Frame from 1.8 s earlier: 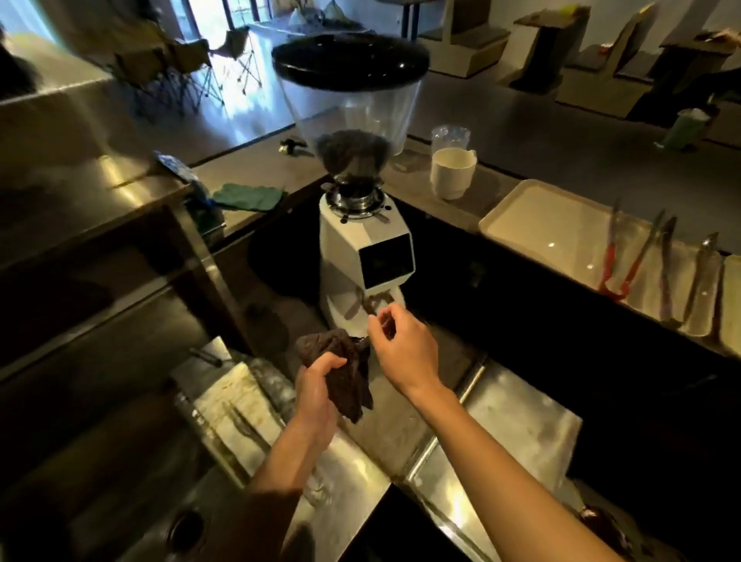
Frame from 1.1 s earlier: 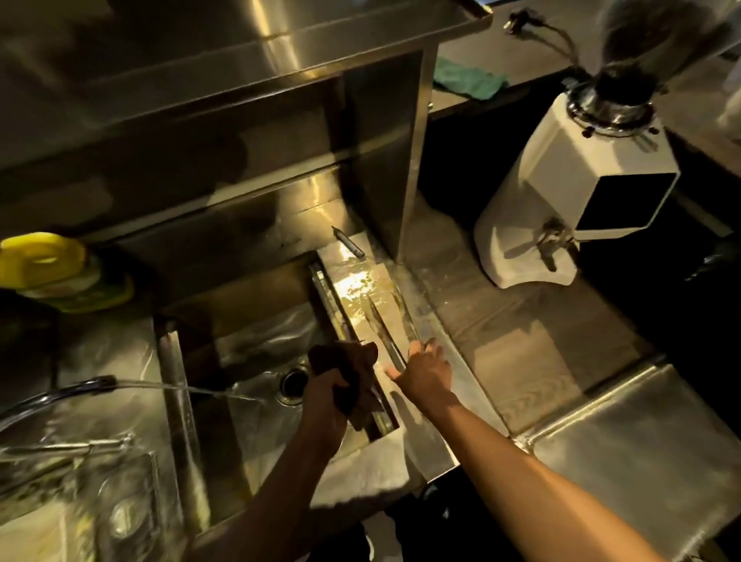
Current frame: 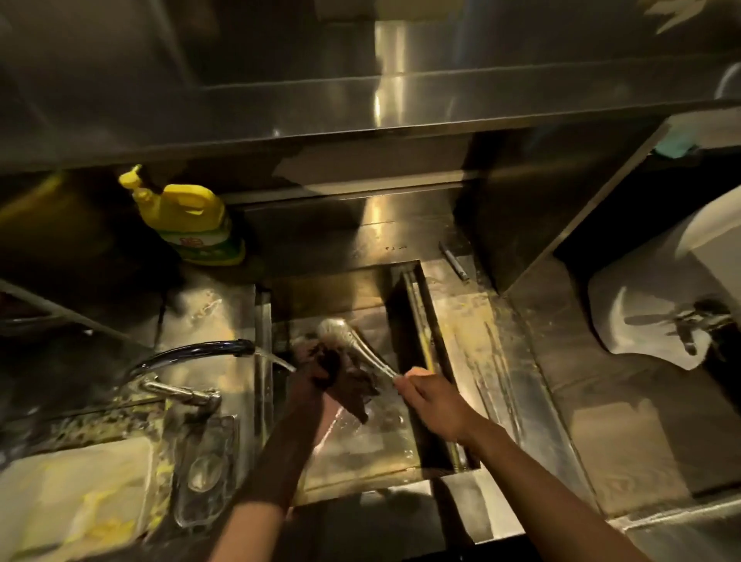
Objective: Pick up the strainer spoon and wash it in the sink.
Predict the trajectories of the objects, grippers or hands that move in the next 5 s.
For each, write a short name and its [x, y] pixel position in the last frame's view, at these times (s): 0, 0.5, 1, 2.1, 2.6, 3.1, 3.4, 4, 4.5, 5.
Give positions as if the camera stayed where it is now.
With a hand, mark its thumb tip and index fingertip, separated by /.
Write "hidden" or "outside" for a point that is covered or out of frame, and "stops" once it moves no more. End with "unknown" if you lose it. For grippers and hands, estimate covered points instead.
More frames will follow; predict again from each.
brown cloth: [338, 373] [286, 362] [276, 364] [279, 373] [277, 378] [266, 348] [295, 358] [272, 349] [310, 363] [286, 360]
perforated metal strainer tongs: [370, 357] [319, 374] [311, 371] [326, 384] [322, 373] [304, 375] [290, 364] [324, 367] [291, 347] [323, 366]
left hand: [339, 370]/[349, 357] [296, 344]/[301, 349] [293, 354]/[288, 352] [305, 363]/[298, 360] [270, 363]/[278, 358] [281, 345]/[276, 342] [297, 357]/[304, 351] [280, 362]/[276, 361] [316, 359]/[323, 357] [299, 343]/[299, 341]
right hand: [396, 376]/[405, 404] [325, 384]/[341, 410] [306, 377]/[326, 401] [338, 395]/[368, 409] [342, 390]/[347, 403] [319, 387]/[339, 414] [297, 372]/[319, 403] [344, 378]/[364, 402] [323, 384]/[320, 410] [328, 371]/[359, 394]

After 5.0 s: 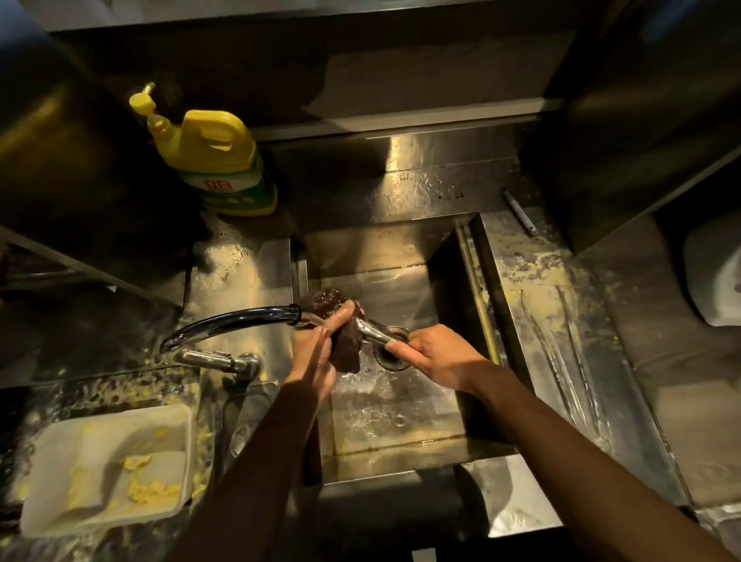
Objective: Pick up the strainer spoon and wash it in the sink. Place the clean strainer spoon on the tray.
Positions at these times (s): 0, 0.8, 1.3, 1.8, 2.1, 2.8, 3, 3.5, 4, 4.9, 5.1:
brown cloth: [336, 327] [306, 343] [365, 351] [487, 350] [671, 347] outside outside outside outside outside outside
perforated metal strainer tongs: [376, 334] [408, 328] [427, 311] [565, 290] outside outside outside hidden outside outside outside
left hand: [351, 309]/[349, 306] [322, 326]/[311, 323] [398, 358]/[381, 341] [517, 356]/[518, 338] [709, 370]/[715, 332] outside outside outside outside outside outside
right hand: [387, 342]/[420, 368] [419, 347]/[446, 369] [446, 345]/[432, 355] [568, 344]/[565, 354] outside outside outside unknown

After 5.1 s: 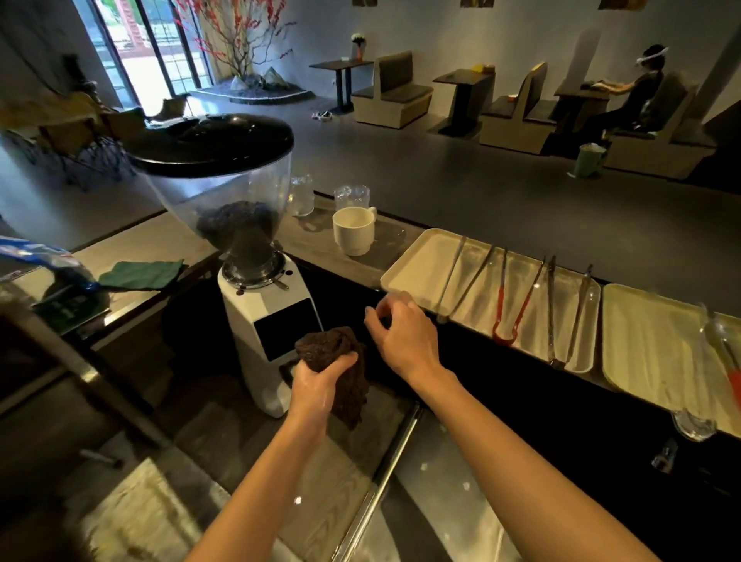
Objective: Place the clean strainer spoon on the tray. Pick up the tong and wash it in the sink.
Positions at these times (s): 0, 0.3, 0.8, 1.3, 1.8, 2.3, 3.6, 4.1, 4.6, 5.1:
brown cloth: [337, 365] [251, 438] outside outside outside outside outside outside outside outside
clear plastic tongs: outside outside outside [153, 559] outside outside outside outside outside outside
left hand: [355, 357]/[348, 344] [260, 432]/[260, 422] outside/[121, 561] outside outside outside outside outside outside outside
right hand: [368, 306]/[379, 317] [289, 378]/[300, 389] [167, 505]/[185, 512] outside/[176, 553] outside outside outside outside outside outside

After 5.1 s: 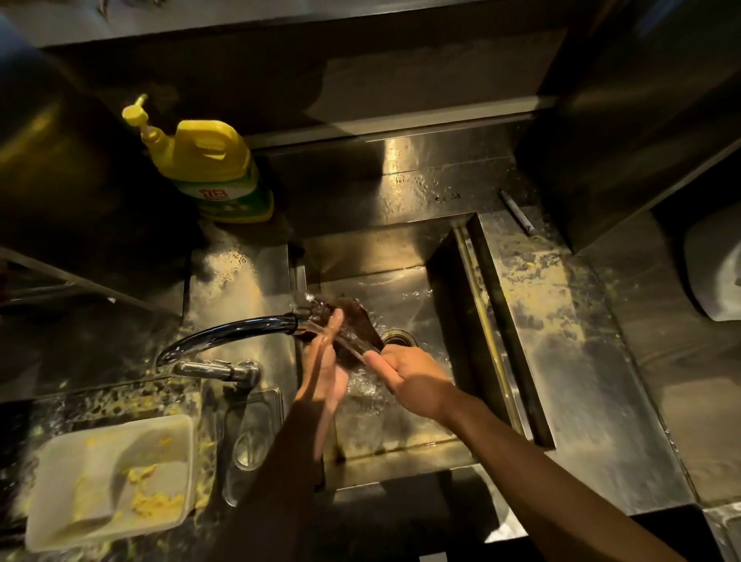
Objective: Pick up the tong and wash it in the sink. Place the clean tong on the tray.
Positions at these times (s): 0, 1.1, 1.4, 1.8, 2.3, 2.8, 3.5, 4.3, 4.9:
brown cloth: [347, 330] [354, 335] [339, 339] [341, 333] [322, 346] [327, 361] [365, 365] [712, 375] outside
clear plastic tongs: [353, 342] [359, 323] [388, 343] [381, 326] [377, 341] [368, 353] [426, 304] outside outside
left hand: [347, 313]/[352, 310] [378, 326]/[382, 335] [335, 340]/[342, 340] [332, 334]/[334, 335] [319, 327]/[329, 321] [346, 336]/[337, 337] [399, 372]/[391, 357] outside outside
right hand: [365, 351]/[386, 383] [375, 335]/[391, 379] [403, 356]/[423, 379] [391, 357]/[402, 381] [388, 355]/[414, 378] [374, 370]/[405, 390] [425, 354]/[432, 357] outside outside

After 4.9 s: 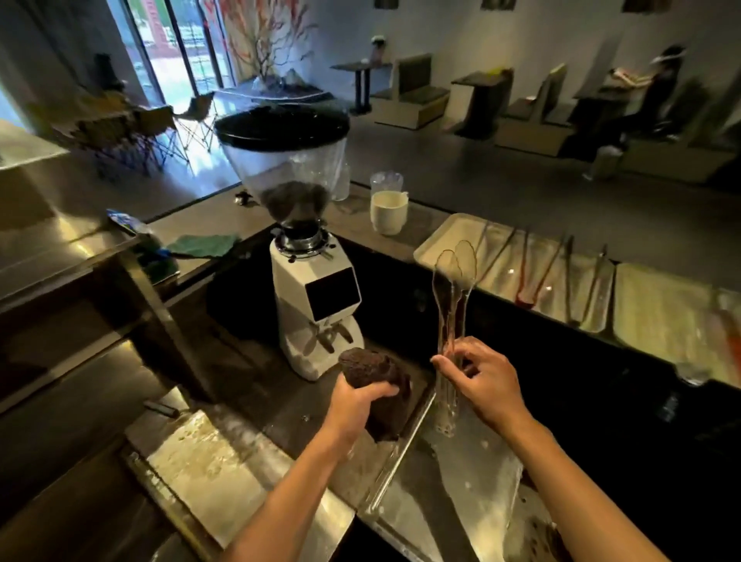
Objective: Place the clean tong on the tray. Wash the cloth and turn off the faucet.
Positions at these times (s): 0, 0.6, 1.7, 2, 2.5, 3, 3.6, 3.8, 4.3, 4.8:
brown cloth: [377, 386] [436, 296] [404, 297] [387, 309] [274, 402] [86, 558] outside outside outside outside
clear plastic tongs: [452, 330] [494, 261] [453, 245] [456, 240] [456, 240] hidden hidden hidden hidden hidden
left hand: [398, 393]/[397, 375] [454, 292]/[445, 281] [419, 282]/[403, 280] [403, 302]/[396, 295] [287, 387]/[283, 376] [95, 530]/[113, 520] outside outside outside outside
right hand: [437, 354]/[444, 363] [483, 251]/[490, 263] [441, 216]/[461, 218] [417, 248]/[424, 256] [278, 355]/[286, 364] [65, 516]/[84, 506] outside outside outside outside

